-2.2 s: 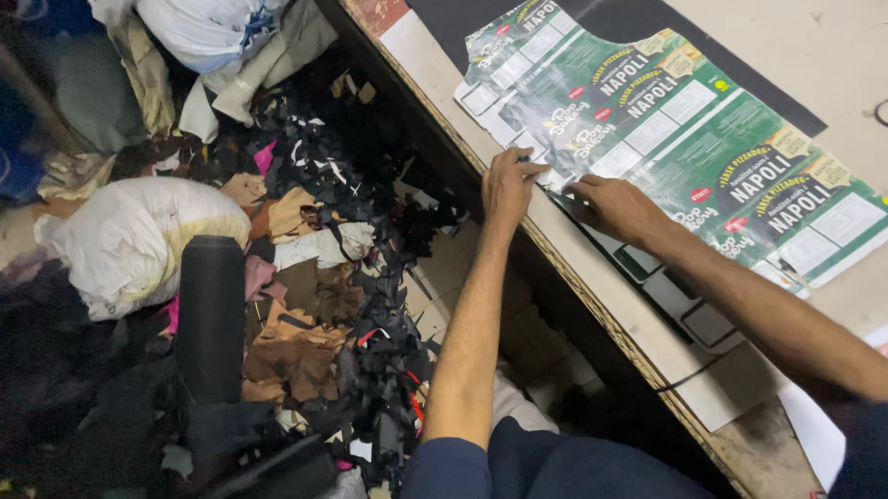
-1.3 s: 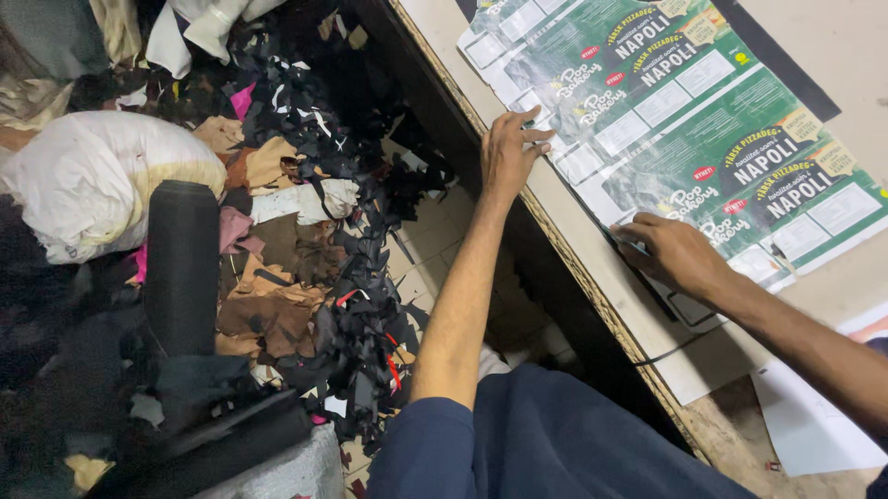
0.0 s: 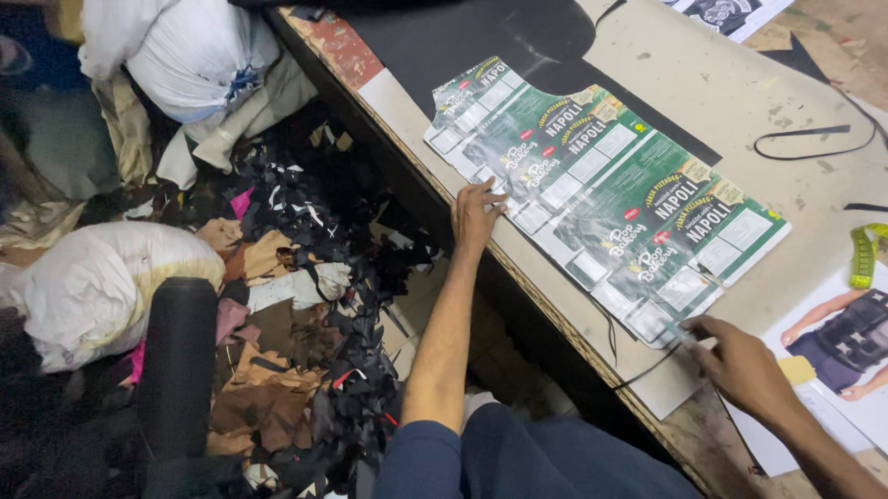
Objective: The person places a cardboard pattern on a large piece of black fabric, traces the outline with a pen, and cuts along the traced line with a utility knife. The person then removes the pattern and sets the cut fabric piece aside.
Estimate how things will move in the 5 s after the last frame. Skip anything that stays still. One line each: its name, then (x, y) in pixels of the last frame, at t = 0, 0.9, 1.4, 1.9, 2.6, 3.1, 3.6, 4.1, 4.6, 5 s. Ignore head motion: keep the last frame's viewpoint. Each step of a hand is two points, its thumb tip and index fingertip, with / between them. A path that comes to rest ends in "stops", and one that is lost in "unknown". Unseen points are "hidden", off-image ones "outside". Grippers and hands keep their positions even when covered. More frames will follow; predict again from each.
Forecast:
green printed cardboard pattern: (604, 201) (734, 138) (853, 140) outside stops
rectangular black fabric piece: (666, 122) (666, 122) (666, 122) (666, 122) (604, 225) (598, 235) (593, 240) (673, 184) (696, 128) (679, 152)
teal utility knife: (683, 337) hidden hidden (763, 304) (752, 307) stops
left hand: (512, 204)/(511, 188) (569, 309)/(590, 298) (575, 303)/(581, 293) (470, 340)/(464, 331) (508, 189)/(482, 168) (505, 191)/(485, 167) (505, 175)/(492, 167) (568, 149)/(590, 145) (704, 29)/(731, 29) (735, 57)/(746, 53)
right hand: (684, 349)/(688, 329) (820, 250)/(838, 254) unknown

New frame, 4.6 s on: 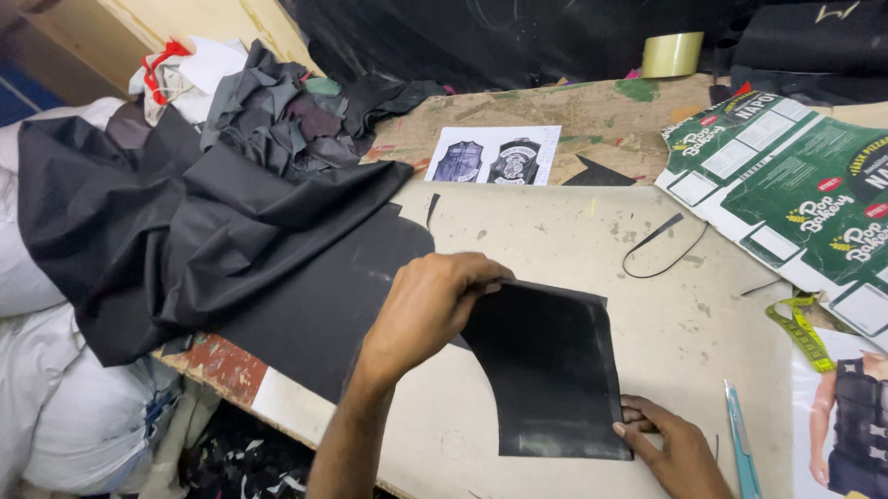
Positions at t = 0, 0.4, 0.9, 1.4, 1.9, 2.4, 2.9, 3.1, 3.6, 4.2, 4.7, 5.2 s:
rectangular black fabric piece: (548, 367) (558, 334) (595, 326) (732, 257) (737, 258) (730, 250) stops
large black fabric sheet: (229, 249) (229, 249) (229, 249) (229, 249) (229, 249) (229, 249) (229, 249) (229, 249) (242, 256) (275, 255) (283, 264) (283, 272)
left hand: (488, 288)/(509, 277) (541, 225)/(547, 216) (586, 219)/(595, 212) (727, 148)/(743, 100) (555, 327)/(562, 309) (561, 479)/(570, 465) outside outside (294, 369)/(282, 374) (294, 334)/(287, 343) (298, 343)/(284, 340) (270, 340)/(250, 334)
right hand: (615, 427)/(625, 394) (599, 437)/(613, 389) (788, 379)/(809, 352) (805, 352)/(812, 337) (780, 368)/(790, 358) (672, 457)/(673, 440) outside/(614, 489) outside/(632, 471) (620, 371)/(659, 377) (643, 382)/(684, 385) (645, 378)/(681, 377) (660, 399)/(669, 378)

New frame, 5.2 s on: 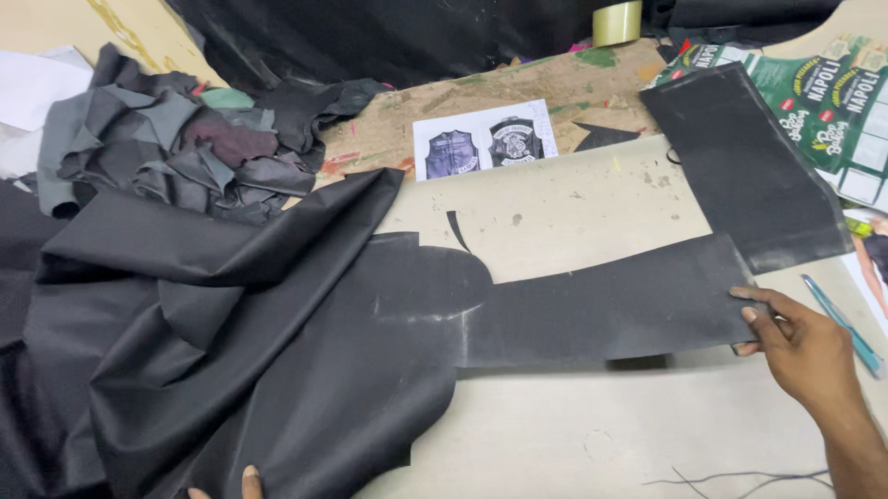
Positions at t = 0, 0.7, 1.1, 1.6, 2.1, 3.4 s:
large black fabric sheet: (236, 347) (254, 349) (292, 318) (299, 305) stops
yellow tailor's chalk: outside outside outside outside (760, 342) (724, 334)
left hand: (248, 444)/(209, 448) (361, 425)/(343, 403) (669, 380)/(674, 352) (713, 386)/(703, 341) (715, 389)/(684, 322) (663, 371)/(654, 272)
right hand: (745, 315)/(737, 296) (727, 369)/(728, 346) (800, 357)/(811, 339) outside (756, 357)/(759, 328) (750, 347)/(730, 327)

